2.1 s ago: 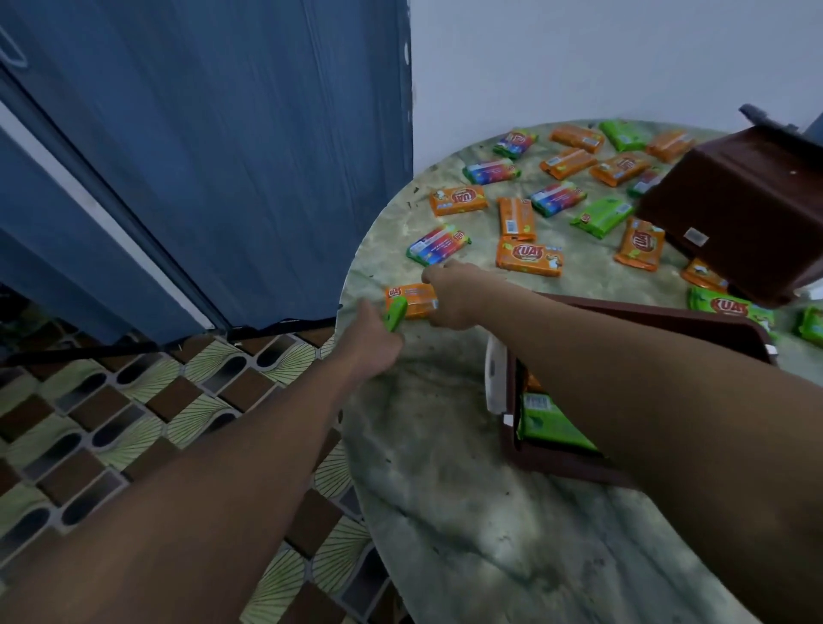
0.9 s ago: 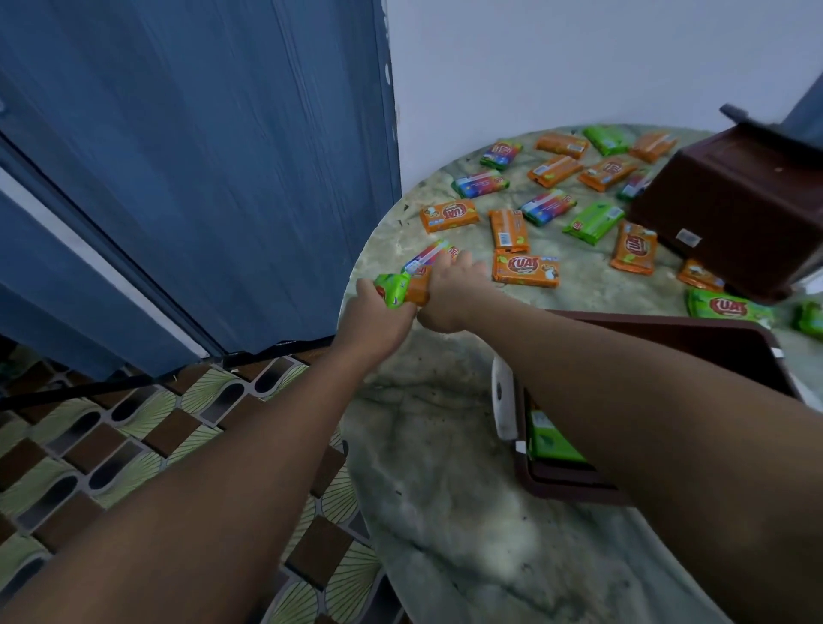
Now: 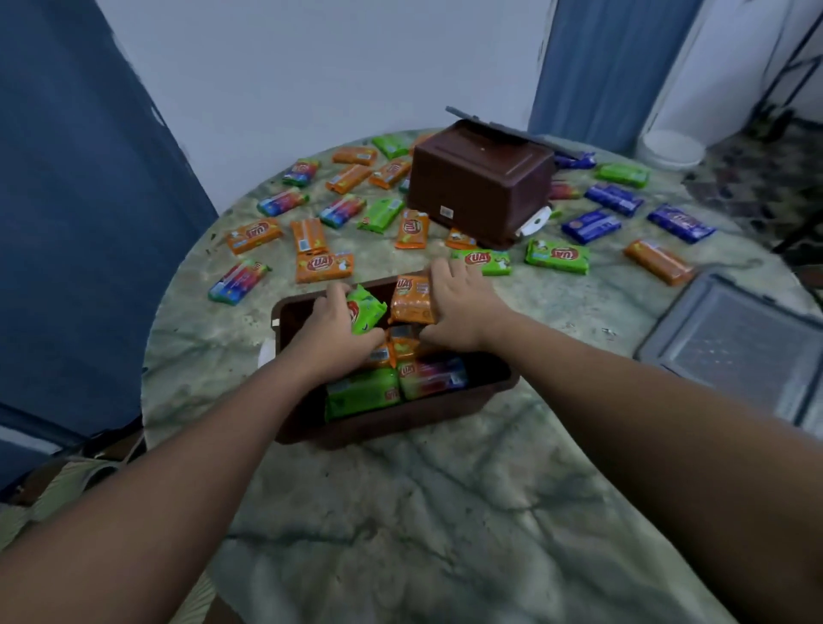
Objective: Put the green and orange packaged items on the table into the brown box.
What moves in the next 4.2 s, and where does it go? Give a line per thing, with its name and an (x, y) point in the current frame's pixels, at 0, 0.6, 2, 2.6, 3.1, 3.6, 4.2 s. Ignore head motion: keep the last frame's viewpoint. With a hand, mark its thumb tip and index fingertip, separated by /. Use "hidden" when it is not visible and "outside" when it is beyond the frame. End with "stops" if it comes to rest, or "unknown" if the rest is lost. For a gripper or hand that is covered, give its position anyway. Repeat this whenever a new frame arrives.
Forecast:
brown plastic box with white latches: (392, 360) (392, 360) (380, 351) (290, 339) (239, 333) stops
green soap packet: (364, 309) (379, 383) (254, 373) stops
orange soap packet: (411, 299) (420, 369) (320, 361) stops
left hand: (385, 328)/(353, 289) (374, 406)/(376, 368) (290, 349)/(258, 333) (211, 338)/(183, 322) (174, 329)/(146, 308) (200, 239)/(202, 251) (235, 250)/(234, 251)
right hand: (416, 335)/(432, 276) (431, 381)/(420, 334) (457, 324)/(467, 293) (375, 313)/(389, 280) (325, 312)/(351, 280) (281, 245)/(294, 232) (281, 240)/(290, 236)

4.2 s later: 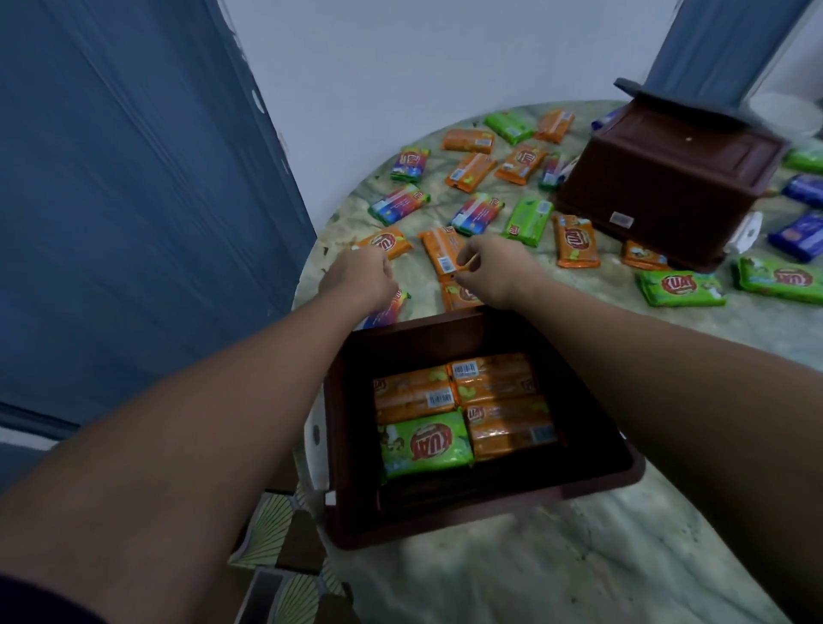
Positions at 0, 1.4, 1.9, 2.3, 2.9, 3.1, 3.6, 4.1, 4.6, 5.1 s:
brown plastic box with white latches: (469, 425) (469, 425) (469, 425) (469, 425) (469, 425) (469, 425) (469, 425) (469, 425) (464, 417) (492, 377)
rainbow soap packet: (386, 310) (410, 270) (408, 269) (419, 242) (438, 315) (436, 361) (434, 381) (434, 379) (489, 317) (489, 317)
orange soap packet: (460, 297) (457, 297) (453, 285) (470, 229) (489, 310) (482, 355) (476, 383) (474, 378) (575, 339) (575, 339)
left hand: (390, 283)/(389, 283) (403, 285)/(391, 258) (416, 279)/(391, 262) (439, 252)/(411, 244) (463, 353)/(429, 281) (446, 398)/(432, 332) (427, 406)/(441, 365) (430, 398)/(439, 372) (353, 380)/(326, 364) (387, 318)/(372, 299)
right hand: (456, 272)/(461, 264) (465, 309)/(466, 269) (446, 311)/(466, 264) (446, 257)/(481, 212) (467, 347)/(493, 276) (478, 398)/(483, 321) (490, 401)/(470, 339) (470, 380)/(472, 341) (544, 330)/(548, 312) (592, 327)/(597, 311)

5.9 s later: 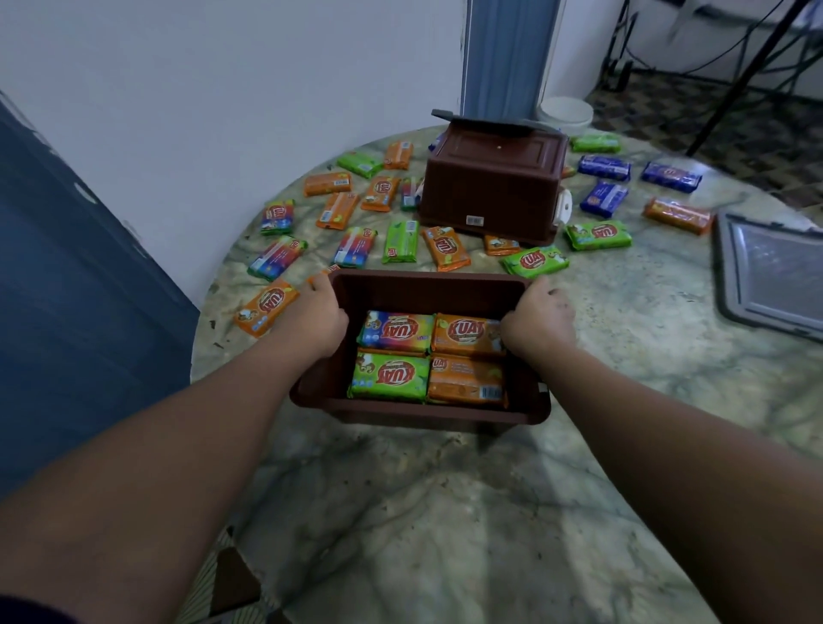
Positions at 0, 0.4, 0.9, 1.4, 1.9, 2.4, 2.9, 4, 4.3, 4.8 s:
orange soap packet: (266, 306) (266, 306) (266, 306) (266, 306) (251, 303) (263, 268) (243, 246) (290, 218) (355, 292) (375, 373)
orange soap packet: (321, 277) (321, 277) (321, 277) (321, 277) (323, 288) (331, 288) (327, 293) (370, 223) (426, 280) (439, 366)
left hand: (340, 309)/(318, 288) (356, 268)/(337, 256) (323, 239)/(309, 253) (283, 260)/(273, 268) (269, 299)/(258, 287) (276, 289)/(275, 281) (265, 271)/(260, 249) (356, 247)/(325, 216) (401, 322)/(386, 264) (391, 391)/(418, 343)
right hand: (510, 319)/(535, 292) (461, 284)/(466, 258) (366, 259)/(373, 251) (309, 256)/(323, 246) (295, 264)/(319, 253) (310, 285)/(332, 265) (305, 296)/(338, 271) (352, 255)/(415, 217) (416, 317)/(467, 265) (455, 392)/(453, 333)

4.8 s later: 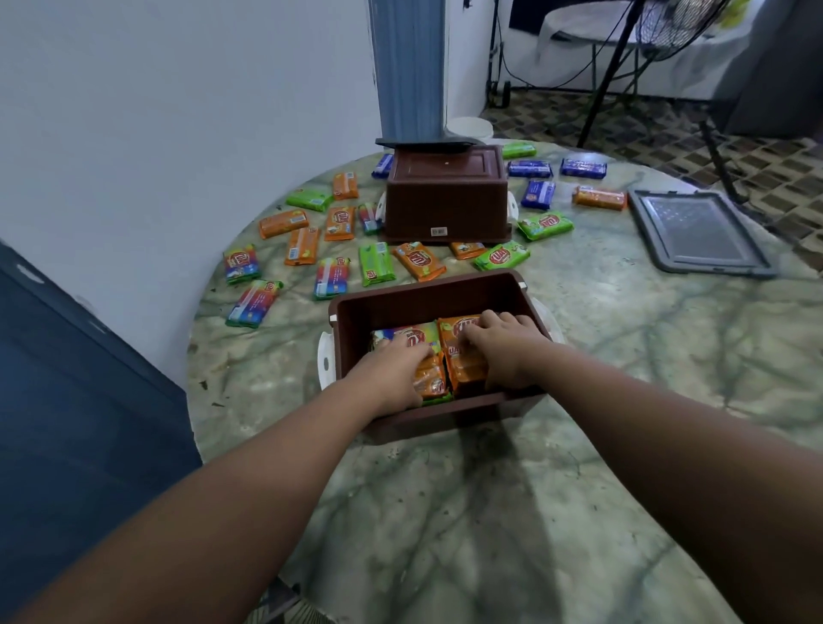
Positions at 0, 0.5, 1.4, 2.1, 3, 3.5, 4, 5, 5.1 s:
brown plastic box with white latches: (437, 354) (437, 354) (442, 353) (404, 357) (293, 362) stops
orange soap packet: (430, 376) (435, 378) (276, 387) stops
orange soap packet: (465, 362) (466, 368) (345, 375) stops
rainbow soap packet: (253, 302) (253, 302) (253, 302) (253, 302) (253, 302) (253, 298) (253, 294) (266, 255) (265, 256)
left hand: (421, 399)/(431, 349) (431, 397)/(432, 374) (374, 329)/(354, 293) (312, 346)/(296, 301) (245, 291)/(235, 276) (265, 275)/(262, 280) (255, 303)/(236, 297) (269, 268)/(245, 257) (275, 265)/(253, 258)
right hand: (479, 384)/(461, 332) (468, 377)/(458, 331) (425, 309)/(437, 281) (416, 320)/(408, 269) (295, 297)/(299, 271) (316, 267)/(324, 265) (306, 271)/(321, 268) (313, 289)/(343, 243) (307, 298)/(347, 256)

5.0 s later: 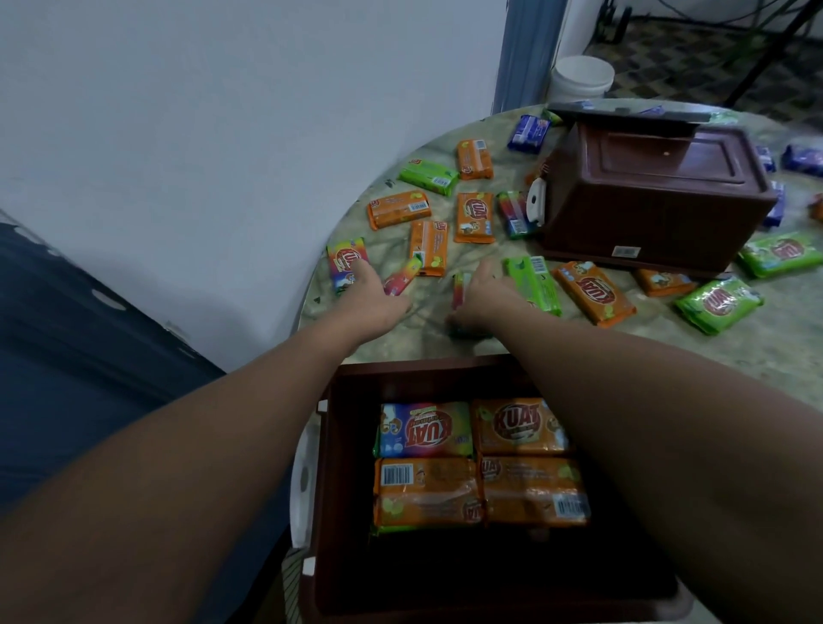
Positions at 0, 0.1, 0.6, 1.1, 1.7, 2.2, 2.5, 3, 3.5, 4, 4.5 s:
brown plastic box with white latches: (482, 489) (482, 489) (482, 489) (482, 489) (482, 489) (482, 489) (482, 489) (482, 489) (479, 469) (456, 413) (447, 393)
rainbow soap packet: (403, 275) (402, 278) (426, 255) (442, 306) (438, 409) (441, 413) (443, 407) (411, 356) stops
rainbow soap packet: (462, 293) (458, 301) (481, 244) (503, 276) (494, 377) (490, 396) (487, 394) (499, 368) stops
left hand: (405, 294)/(369, 269) (415, 293)/(379, 272) (441, 274)/(410, 253) (485, 349)/(425, 297) (452, 459)/(441, 390) (451, 459)/(454, 407) (445, 451)/(455, 415) (428, 433)/(417, 384) (341, 382)/(320, 375) (338, 328)/(324, 324) (341, 314)/(325, 303)
right hand: (449, 319)/(491, 255) (443, 332)/(492, 272) (465, 289)/(516, 234) (484, 344)/(537, 280) (509, 461)/(504, 366) (513, 459)/(483, 394) (510, 456)/(481, 399) (552, 388)/(581, 351) (582, 391)/(588, 361) (561, 349)/(569, 322) (552, 331)/(573, 294)

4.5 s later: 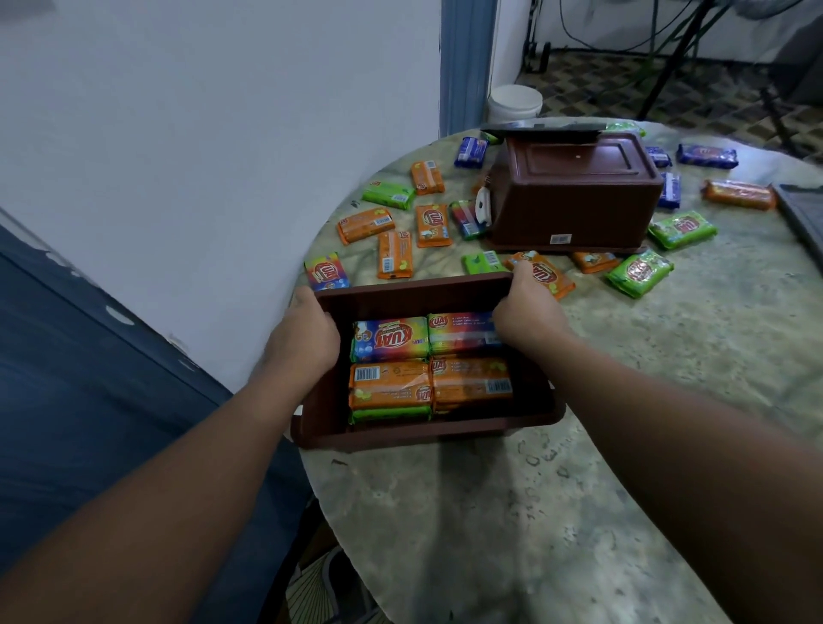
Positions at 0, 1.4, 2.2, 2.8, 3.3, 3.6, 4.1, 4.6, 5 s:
orange soap packet: (395, 253) (409, 265) (421, 238) (421, 241) (419, 239) (410, 215) (397, 272) (407, 348) (407, 373)
green soap packet: (484, 264) (484, 264) (480, 267) (469, 269) (469, 228) (474, 185) (470, 247) (454, 338) (457, 369)
left hand: (327, 312)/(311, 304) (421, 270)/(395, 274) (410, 261)/(406, 246) (417, 261)/(404, 245) (432, 250)/(399, 235) (432, 226)/(397, 215) (414, 294)/(385, 260) (418, 380)/(395, 326) (424, 403)/(407, 344)
right hand: (505, 304)/(518, 273) (461, 251)/(472, 248) (463, 267)/(493, 247) (461, 285)/(498, 240) (476, 248)/(489, 227) (469, 208)/(489, 194) (465, 272)/(487, 224) (457, 364)/(456, 311) (454, 400)/(456, 338)

